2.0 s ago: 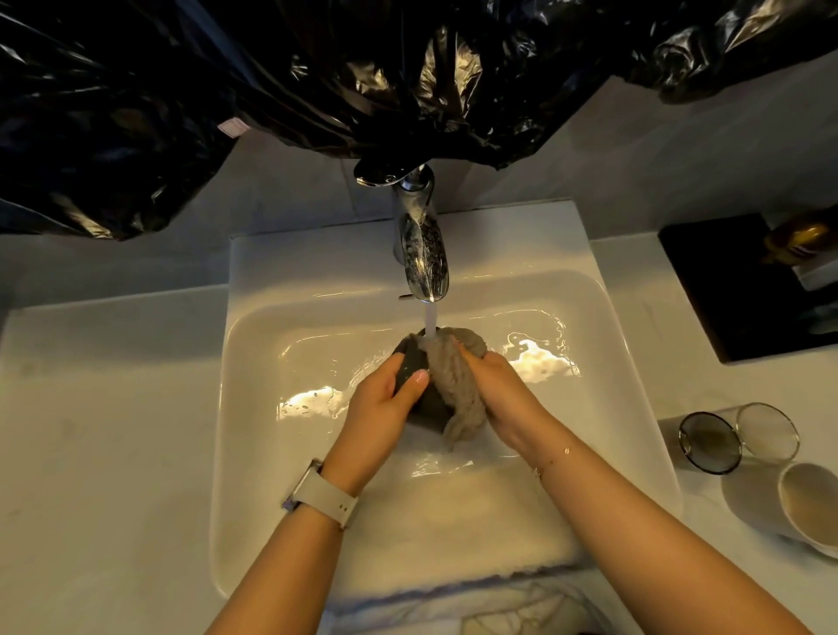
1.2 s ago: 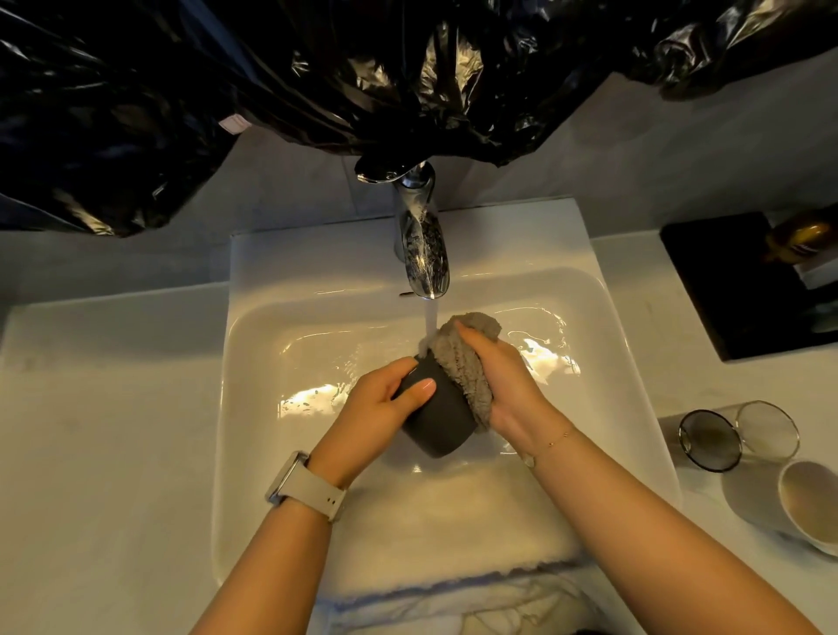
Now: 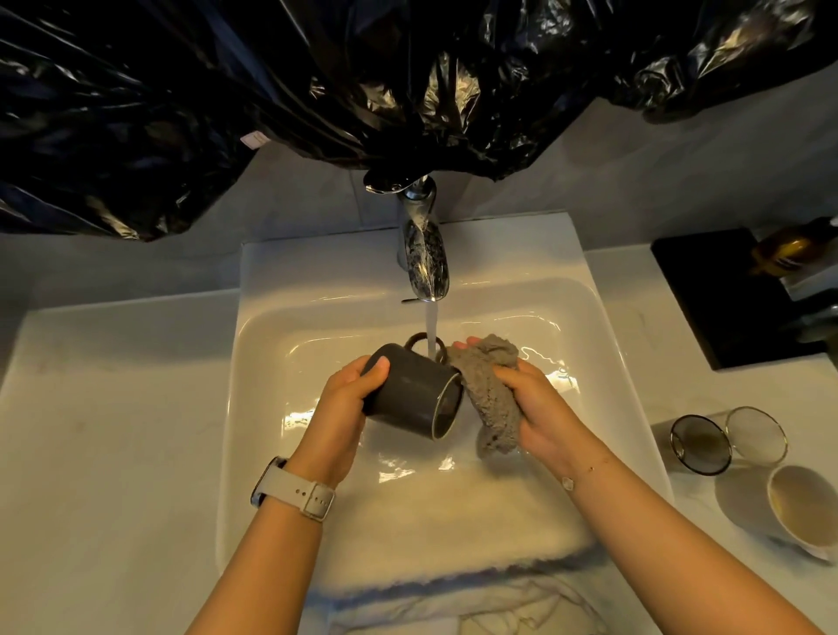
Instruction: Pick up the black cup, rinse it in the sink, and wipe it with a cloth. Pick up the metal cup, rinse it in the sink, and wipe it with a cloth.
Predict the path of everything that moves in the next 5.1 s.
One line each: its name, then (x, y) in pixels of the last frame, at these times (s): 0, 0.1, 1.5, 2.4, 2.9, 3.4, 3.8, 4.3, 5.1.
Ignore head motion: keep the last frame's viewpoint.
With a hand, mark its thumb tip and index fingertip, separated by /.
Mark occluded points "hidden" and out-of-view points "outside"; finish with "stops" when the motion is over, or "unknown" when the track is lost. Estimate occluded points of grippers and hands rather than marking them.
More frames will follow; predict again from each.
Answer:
black mug: (412, 391) (395, 377) (320, 294) (287, 246) stops
gray cloth: (490, 390) (494, 390) (489, 409) (612, 408) outside outside outside (635, 406) (527, 388)
smoky metallic-looking glass cup: (693, 444) (693, 444) (693, 444) (693, 444) (689, 445) (660, 438) (711, 437) (506, 409) (384, 396)
left hand: (387, 360)/(402, 357) (378, 349)/(389, 355) (308, 291)/(313, 306) (377, 314)/(372, 278) (743, 484)/(698, 414) (720, 471)/(671, 417) (801, 477)/(736, 412) (570, 463)/(527, 377) (386, 411)/(407, 352)
right hand: (476, 364)/(466, 345) (491, 357)/(475, 348) (471, 349)/(475, 375) (610, 378)/(619, 354) outside outside outside (637, 377)/(637, 353) (537, 354)/(523, 359)

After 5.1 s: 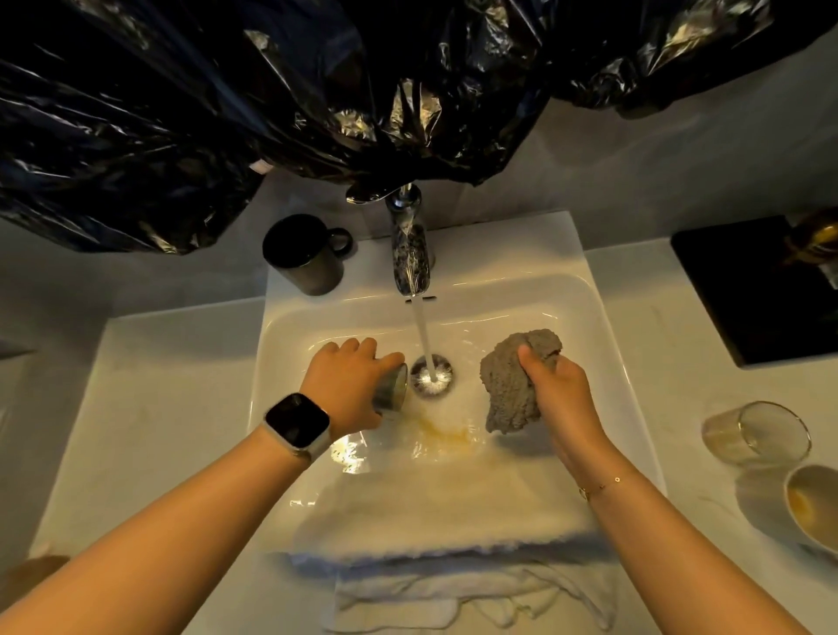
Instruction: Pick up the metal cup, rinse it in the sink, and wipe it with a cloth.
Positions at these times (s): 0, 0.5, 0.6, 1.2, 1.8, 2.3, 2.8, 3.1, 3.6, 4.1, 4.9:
gray cloth: (515, 378) (525, 343) (527, 334) (501, 316) (442, 335) (428, 346) (424, 340) (427, 340) (429, 354) (413, 349) (412, 356)
smoky metallic-looking glass cup: (389, 388) (429, 353) (435, 351) (429, 350) (404, 355) (406, 349) (406, 332) (415, 335) (417, 338) (407, 335) (397, 339)
left hand: (385, 399)/(405, 346) (448, 339)/(427, 322) (450, 354)/(435, 327) (422, 332)/(426, 342) (418, 315)/(417, 337) (387, 303)/(400, 334) (385, 295)/(393, 320) (381, 288)/(430, 327) (385, 305)/(426, 331) (379, 297)/(420, 327) (378, 318)/(386, 318)
right hand: (522, 345)/(513, 351) (527, 304)/(523, 315) (540, 298)/(526, 308) (503, 290)/(501, 288) (450, 332)/(473, 292) (410, 351)/(408, 331) (407, 354)/(399, 323) (410, 371)/(407, 334) (415, 379)/(406, 350) (407, 375)/(394, 359) (395, 365)/(386, 340)

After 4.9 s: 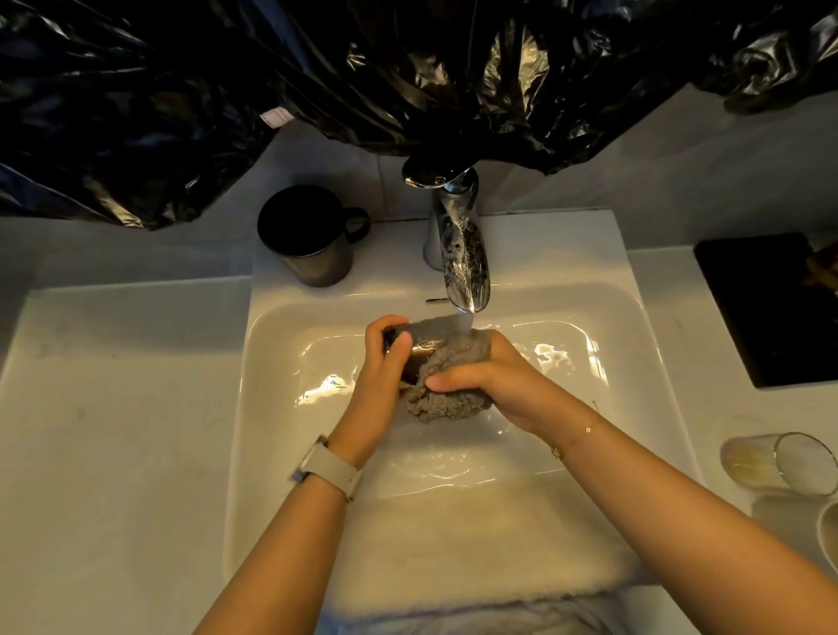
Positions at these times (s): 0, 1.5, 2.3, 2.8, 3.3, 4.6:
gray cloth: (450, 377) (464, 366) (452, 376) (471, 357) (503, 375) (482, 388)
smoky metallic-looking glass cup: (426, 351) (418, 356) (416, 361) (444, 403) (441, 369) (440, 375)
left hand: (409, 328)/(416, 326) (438, 345)/(422, 323) (399, 337)/(403, 345) (449, 350)/(474, 362) (432, 324)/(470, 336) (419, 334)/(467, 348)
right hand: (429, 387)/(418, 356) (464, 317)/(458, 328) (442, 362)/(449, 340) (461, 306)/(470, 315) (550, 336)/(498, 335) (455, 378)/(476, 376)

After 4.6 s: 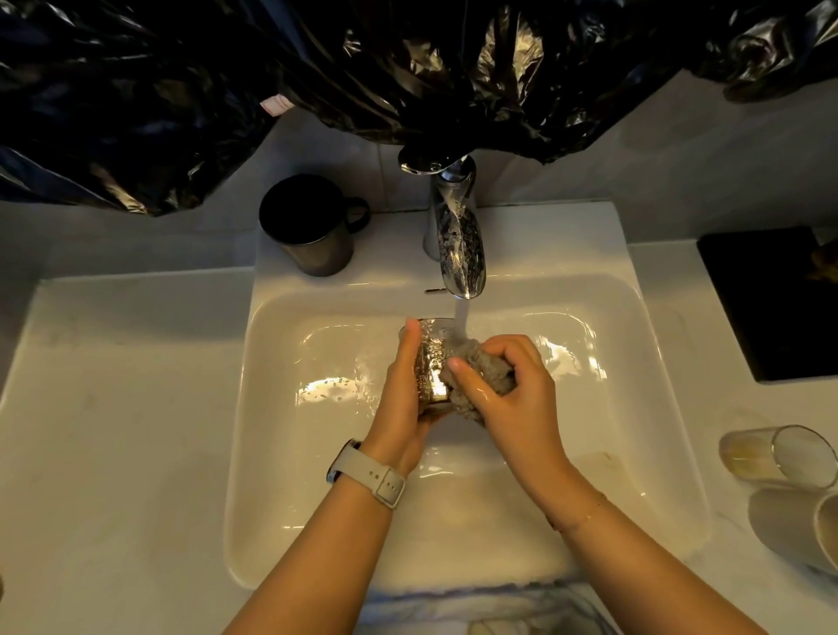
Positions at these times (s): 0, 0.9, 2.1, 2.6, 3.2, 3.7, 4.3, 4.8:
gray cloth: (478, 374) (472, 353) (477, 353) (449, 357) (481, 339) (496, 359) (458, 368) (516, 383)
smoky metallic-looking glass cup: (437, 363) (439, 342) (432, 361) (420, 349) (434, 346) (447, 360) (408, 351) (459, 342)
left hand: (416, 321)/(464, 337) (427, 294)/(475, 314) (405, 309)/(451, 327) (404, 300)/(452, 322) (401, 301)/(454, 309) (417, 320)/(463, 331) (382, 304)/(433, 318) (496, 376)/(455, 308)
right hand: (452, 364)/(473, 364) (452, 355)/(469, 329) (451, 345)/(473, 317) (423, 366)/(439, 341) (457, 321)/(458, 313) (479, 347)/(483, 332) (439, 354)/(444, 338) (517, 348)/(497, 345)

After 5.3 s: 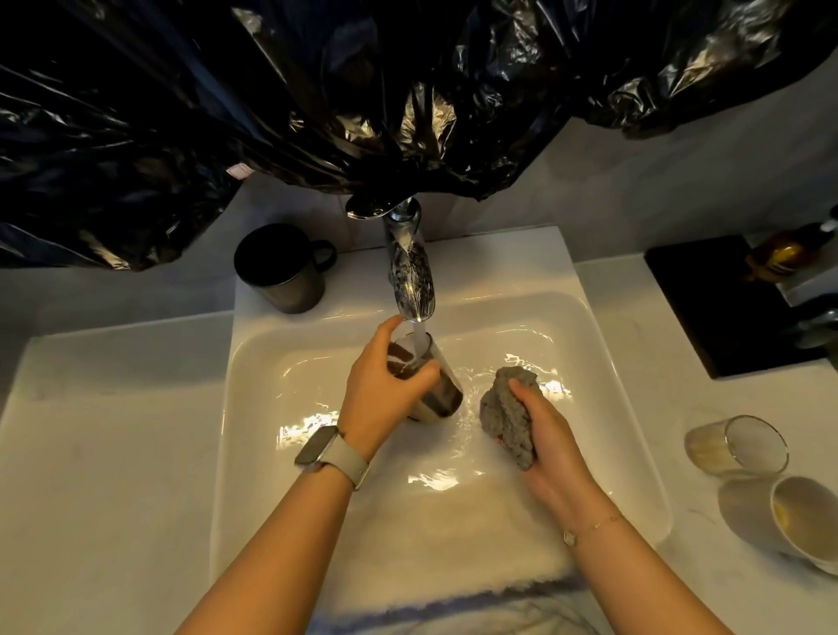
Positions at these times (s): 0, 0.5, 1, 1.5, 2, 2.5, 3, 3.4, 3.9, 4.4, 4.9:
gray cloth: (508, 414) (453, 374) (435, 354) (449, 351) (445, 381) (449, 356) (462, 398) (465, 383) (445, 362) (429, 357) (411, 341)
smoky metallic-looking glass cup: (426, 374) (411, 377) (412, 388) (416, 386) (411, 387) (405, 386) (415, 382) (400, 367) (405, 388) (377, 377) (394, 376)
left hand: (433, 358)/(411, 316) (410, 355)/(438, 358) (401, 360)/(422, 366) (399, 355)/(399, 355) (414, 372)/(397, 353) (386, 353)/(402, 363) (416, 375)/(382, 324) (428, 399)/(399, 351) (427, 424)/(420, 353) (380, 377)/(377, 358) (362, 337)/(396, 351)
right hand: (508, 382)/(494, 381) (429, 376)/(439, 354) (416, 342)/(420, 327) (431, 342)/(421, 351) (415, 351)/(405, 363) (423, 367)/(433, 347) (432, 358)/(408, 373) (446, 364)/(435, 368) (430, 378)/(429, 360) (397, 356)/(407, 339) (400, 365)/(395, 332)

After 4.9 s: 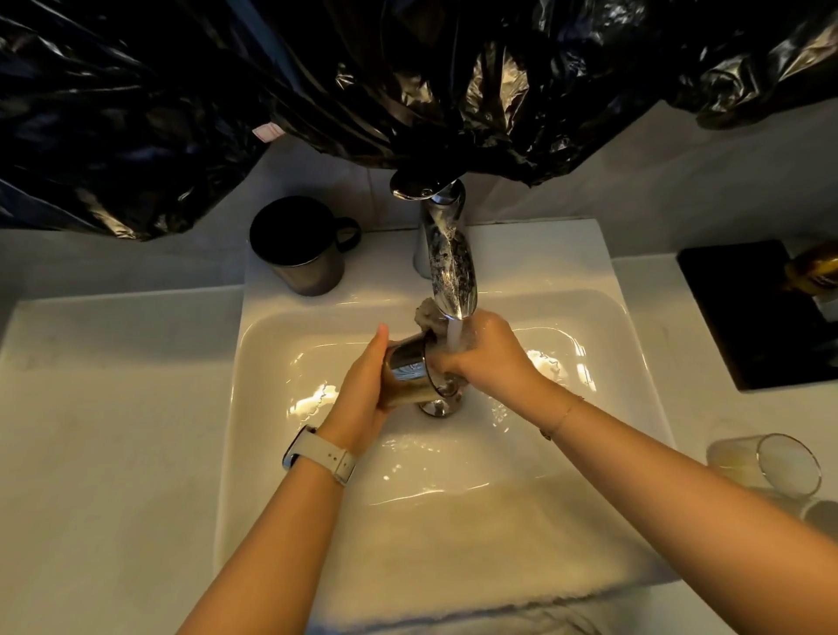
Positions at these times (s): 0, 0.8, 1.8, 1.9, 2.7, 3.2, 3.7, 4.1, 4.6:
gray cloth: (439, 335) (453, 340) (427, 326) (438, 335) (478, 370) (527, 429) (524, 438) (520, 423) (518, 418)
smoky metallic-looking glass cup: (416, 371) (419, 381) (412, 378) (412, 377) (385, 385) (367, 401) (349, 375) (375, 282) (375, 244)
left hand: (385, 327)/(419, 344) (407, 332)/(427, 361) (404, 337)/(423, 370) (400, 334)/(421, 359) (404, 364)/(367, 360) (394, 396)/(351, 369) (331, 358)/(375, 367) (416, 313)/(366, 264) (411, 266)/(352, 232)
right hand: (426, 360)/(420, 324) (446, 373)/(439, 347) (427, 346)/(431, 333) (432, 357)/(425, 329) (461, 386)/(468, 348) (515, 400)/(543, 416) (515, 413)/(545, 415) (508, 392)/(521, 380) (504, 386)/(505, 380)

